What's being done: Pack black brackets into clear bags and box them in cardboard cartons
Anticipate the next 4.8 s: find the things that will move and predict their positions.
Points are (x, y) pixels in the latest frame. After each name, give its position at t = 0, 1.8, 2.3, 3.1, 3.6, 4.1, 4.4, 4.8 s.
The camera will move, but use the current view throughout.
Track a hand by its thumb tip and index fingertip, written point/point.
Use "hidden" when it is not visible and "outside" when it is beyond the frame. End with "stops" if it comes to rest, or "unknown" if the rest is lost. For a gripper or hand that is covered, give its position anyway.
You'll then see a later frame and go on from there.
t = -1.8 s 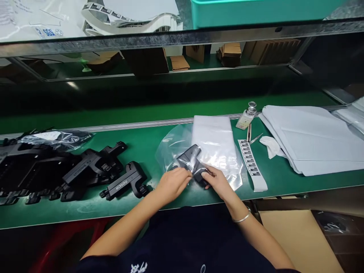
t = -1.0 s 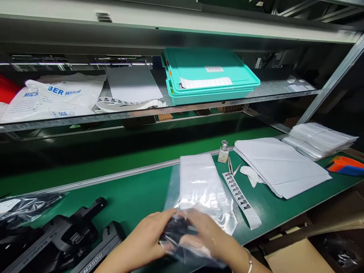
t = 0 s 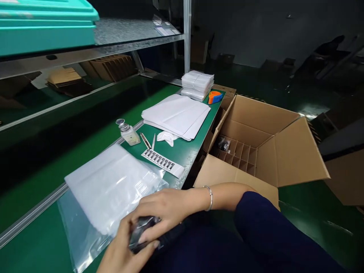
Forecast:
black bracket: outside outside outside (86, 260) (69, 268) (81, 261) (84, 259) (87, 255)

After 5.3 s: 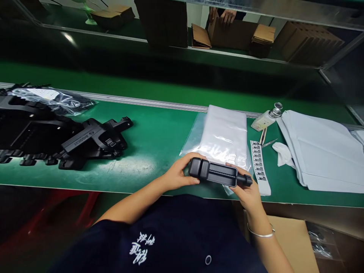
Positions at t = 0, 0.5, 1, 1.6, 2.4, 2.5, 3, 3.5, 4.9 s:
black bracket: (215, 173) (206, 166) (205, 167) (202, 169) (200, 163) (200, 164) (201, 161) (202, 161) (189, 156)
left hand: (201, 182)/(204, 160) (193, 168)/(193, 150) (192, 167)/(190, 152) (189, 173)/(184, 153) (189, 154)/(189, 149) (189, 154)/(189, 149) (184, 148)/(188, 147) (185, 149)/(191, 147) (174, 146)/(180, 143)
right hand: (227, 182)/(228, 167) (235, 180)/(239, 166) (233, 175)/(230, 167) (231, 172)/(225, 169) (221, 169)/(218, 171) (221, 168)/(218, 167) (222, 166)/(218, 161) (225, 164)/(221, 162) unknown

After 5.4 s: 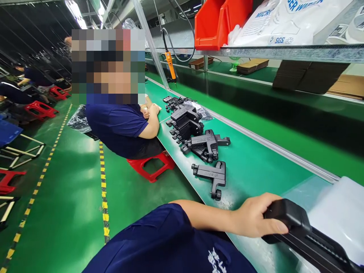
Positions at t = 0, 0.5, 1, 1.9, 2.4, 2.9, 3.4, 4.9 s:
black bracket: (310, 241) (305, 238) (295, 232) (314, 251) (318, 255) (328, 266) (317, 262) (326, 259)
left hand: (294, 231)/(288, 204) (279, 197)/(275, 206) (279, 197)/(276, 201) (297, 211)/(289, 211) (306, 232)/(297, 219) (311, 266)/(292, 224) (308, 218)/(296, 217) unknown

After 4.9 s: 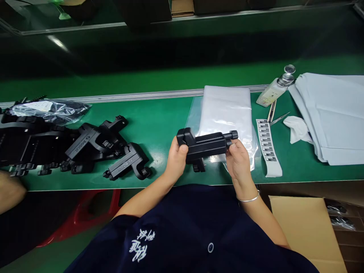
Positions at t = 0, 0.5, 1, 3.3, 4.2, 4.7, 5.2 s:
black bracket: (204, 146) (209, 145) (204, 144) (214, 153) (207, 150) (210, 153) (199, 156)

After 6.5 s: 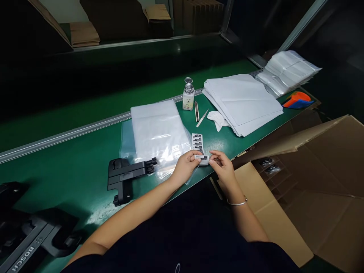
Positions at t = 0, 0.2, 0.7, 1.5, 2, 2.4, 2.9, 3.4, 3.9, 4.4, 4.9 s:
black bracket: (126, 176) (126, 176) (126, 176) (129, 189) (125, 192) stops
small barcode label: (202, 158) (204, 158) (223, 145) (138, 188) stops
left hand: (205, 159)/(203, 155) (205, 159)/(203, 157) (207, 167)/(206, 153) (127, 190)/(125, 177) stops
right hand: (209, 161)/(209, 153) (211, 159)/(209, 158) (224, 150)/(222, 151) (145, 179)/(148, 183) (144, 183)/(145, 188) stops

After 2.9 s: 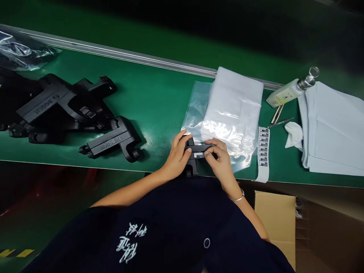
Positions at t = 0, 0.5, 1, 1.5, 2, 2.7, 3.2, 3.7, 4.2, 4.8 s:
black bracket: (196, 152) (196, 152) (196, 151) (197, 151) (197, 151) (198, 151) (199, 151) (201, 151) (195, 155) (255, 178)
small barcode label: (199, 155) (199, 155) (199, 155) (199, 155) (199, 155) (200, 155) (200, 155) (198, 157) (196, 160) (240, 178)
right hand: (206, 153)/(206, 157) (206, 153)/(206, 157) (206, 153)/(206, 157) (206, 152)/(207, 157) (207, 152)/(207, 157) (206, 152)/(206, 157) (216, 148)/(215, 154) (214, 148)/(214, 154) (201, 163)/(200, 149) (247, 196)/(247, 169)

